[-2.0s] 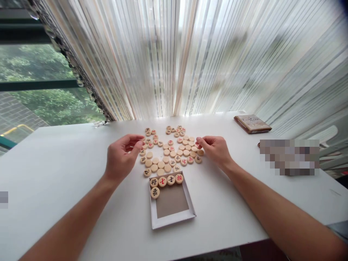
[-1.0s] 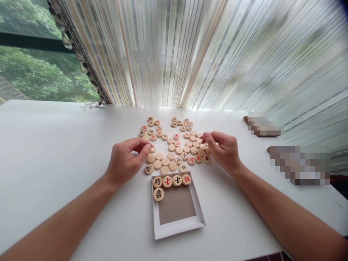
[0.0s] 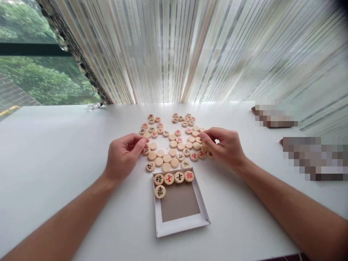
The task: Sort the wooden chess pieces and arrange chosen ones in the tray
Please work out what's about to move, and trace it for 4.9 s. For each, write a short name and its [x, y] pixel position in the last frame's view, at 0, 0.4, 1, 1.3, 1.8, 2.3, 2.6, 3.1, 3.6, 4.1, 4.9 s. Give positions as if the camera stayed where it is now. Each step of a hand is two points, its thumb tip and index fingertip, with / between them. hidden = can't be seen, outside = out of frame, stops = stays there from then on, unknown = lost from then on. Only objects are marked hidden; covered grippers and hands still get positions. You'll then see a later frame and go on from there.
round wooden chess piece with red horse character: [189, 130] [189, 130] [189, 130] [189, 130] [189, 130] [189, 130] [189, 130] [188, 133] [185, 154] [179, 164] [177, 164]
left hand: [146, 140]/[148, 144] [147, 141]/[149, 144] [148, 142]/[150, 146] [148, 142]/[149, 145] [148, 141]/[149, 145] [146, 140]/[147, 144] [147, 140]/[148, 144] [148, 140]/[149, 144] [155, 148]/[158, 152] [175, 164]/[176, 163] [176, 165]/[176, 166]
right hand: [201, 135]/[201, 143] [199, 136]/[198, 143] [199, 137]/[198, 143] [208, 126]/[204, 133] [199, 136]/[194, 137] [197, 135]/[190, 131] [191, 137]/[184, 138] [185, 134]/[186, 134] [181, 161]/[182, 151] [179, 167]/[175, 155] [179, 172]/[177, 162]

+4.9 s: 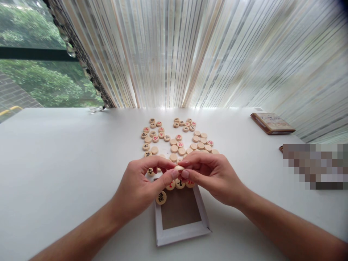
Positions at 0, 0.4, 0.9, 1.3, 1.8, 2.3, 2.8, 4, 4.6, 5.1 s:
left hand: [178, 170]/[178, 171] [180, 174]/[179, 170] [180, 173]/[179, 170] [180, 170]/[184, 165] [181, 171]/[183, 158] [184, 178]/[183, 163] [182, 174]/[183, 166] [180, 167]/[181, 160] [183, 177]/[183, 159] [179, 180]/[188, 170]
right hand: [181, 178]/[180, 168] [181, 178]/[181, 171] [181, 175]/[180, 168] [183, 170]/[178, 161] [183, 169]/[176, 154] [180, 182]/[177, 163] [181, 175]/[179, 166] [184, 170]/[178, 155] [180, 180]/[174, 159] [178, 187]/[179, 174]

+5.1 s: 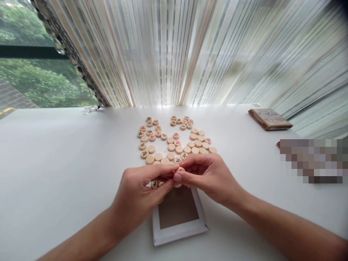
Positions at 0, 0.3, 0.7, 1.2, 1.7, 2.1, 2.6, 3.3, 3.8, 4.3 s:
left hand: [175, 179]/[184, 168] [177, 180]/[188, 168] [176, 176]/[181, 162] [177, 178]/[183, 164] [178, 181]/[187, 169] [178, 179]/[184, 164] [178, 183]/[188, 169] [178, 183]/[185, 168] [176, 182]/[184, 168] [174, 177]/[177, 162]
right hand: [173, 187]/[175, 173] [174, 178]/[176, 175] [177, 170]/[171, 171] [173, 187]/[176, 173] [177, 174]/[182, 179] [177, 183]/[176, 175] [176, 190]/[183, 178] [178, 187]/[179, 180] [178, 189]/[177, 178] [179, 180]/[175, 160]

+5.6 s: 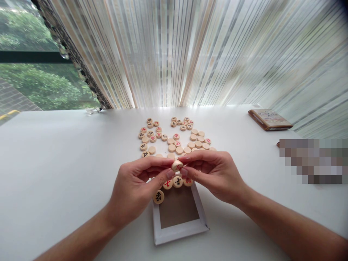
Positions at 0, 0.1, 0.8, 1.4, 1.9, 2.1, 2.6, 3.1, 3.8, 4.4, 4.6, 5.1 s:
round wooden chess piece with red horse character: [177, 166] [177, 165] [177, 164] [177, 168] [182, 174] [180, 170] [182, 172] [182, 174] [183, 174] [182, 176] [182, 177] [181, 173]
left hand: [176, 173]/[177, 163] [175, 172]/[175, 160] [175, 172]/[177, 158] [179, 177]/[179, 160] [179, 182]/[188, 168] [178, 179]/[184, 163] [177, 179]/[186, 165] [180, 183]/[187, 168] [179, 182]/[189, 166] [180, 184]/[191, 169] [180, 184]/[190, 169] [179, 182]/[185, 166]
right hand: [180, 179]/[179, 162] [181, 178]/[178, 159] [180, 181]/[172, 159] [178, 178]/[172, 165] [178, 174]/[178, 179] [180, 172]/[171, 170] [174, 188]/[173, 174] [178, 174]/[179, 180] [176, 190]/[179, 178] [177, 183]/[180, 181] [178, 183]/[179, 181] [178, 184]/[174, 174]

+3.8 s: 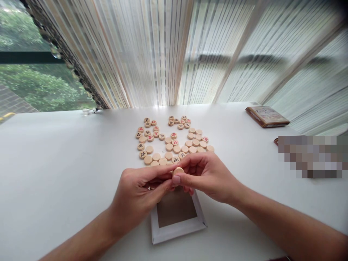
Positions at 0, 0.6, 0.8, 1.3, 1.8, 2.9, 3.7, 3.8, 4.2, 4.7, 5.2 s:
round wooden chess piece with red horse character: [178, 173] [178, 176] [178, 176] [177, 172] [175, 171] [171, 204] [167, 198] stops
left hand: [175, 182]/[185, 165] [177, 184]/[187, 168] [176, 184]/[185, 168] [175, 181]/[181, 165] [167, 173]/[175, 173] [152, 164]/[163, 166] [153, 165]/[164, 168] [154, 165]/[165, 169] [154, 165]/[164, 169] [151, 161]/[161, 164] [141, 147]/[144, 144]
right hand: [171, 190]/[176, 178] [172, 183]/[176, 180] [173, 183]/[175, 180] [173, 183]/[169, 174] [172, 182]/[166, 169] [173, 207]/[175, 207] [168, 201]/[171, 205] [168, 200]/[169, 204] [168, 197]/[171, 203] [169, 197]/[176, 203] [180, 165]/[191, 181]

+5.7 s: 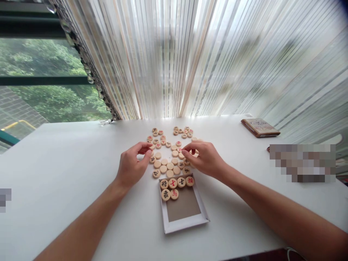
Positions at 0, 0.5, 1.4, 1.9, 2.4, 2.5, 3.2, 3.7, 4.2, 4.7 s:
round wooden chess piece with red horse character: [163, 142] [163, 142] [163, 142] [163, 144] [167, 149] [168, 151] [178, 166] [179, 167] stops
left hand: [152, 151]/[152, 147] [150, 150]/[152, 147] [151, 152]/[154, 147] [154, 152]/[156, 148] [161, 156]/[162, 150] [169, 161]/[167, 155] [179, 169]/[182, 167] [180, 167]/[183, 167] [180, 167]/[183, 165] [183, 171]/[184, 166]
right hand: [184, 151]/[184, 156] [163, 143]/[163, 141] [168, 140]/[164, 139] [163, 145]/[160, 145] [164, 140]/[167, 150] [163, 152]/[168, 161] [178, 168]/[180, 177] [178, 172]/[180, 172] [178, 172]/[181, 172] [178, 176]/[181, 171]

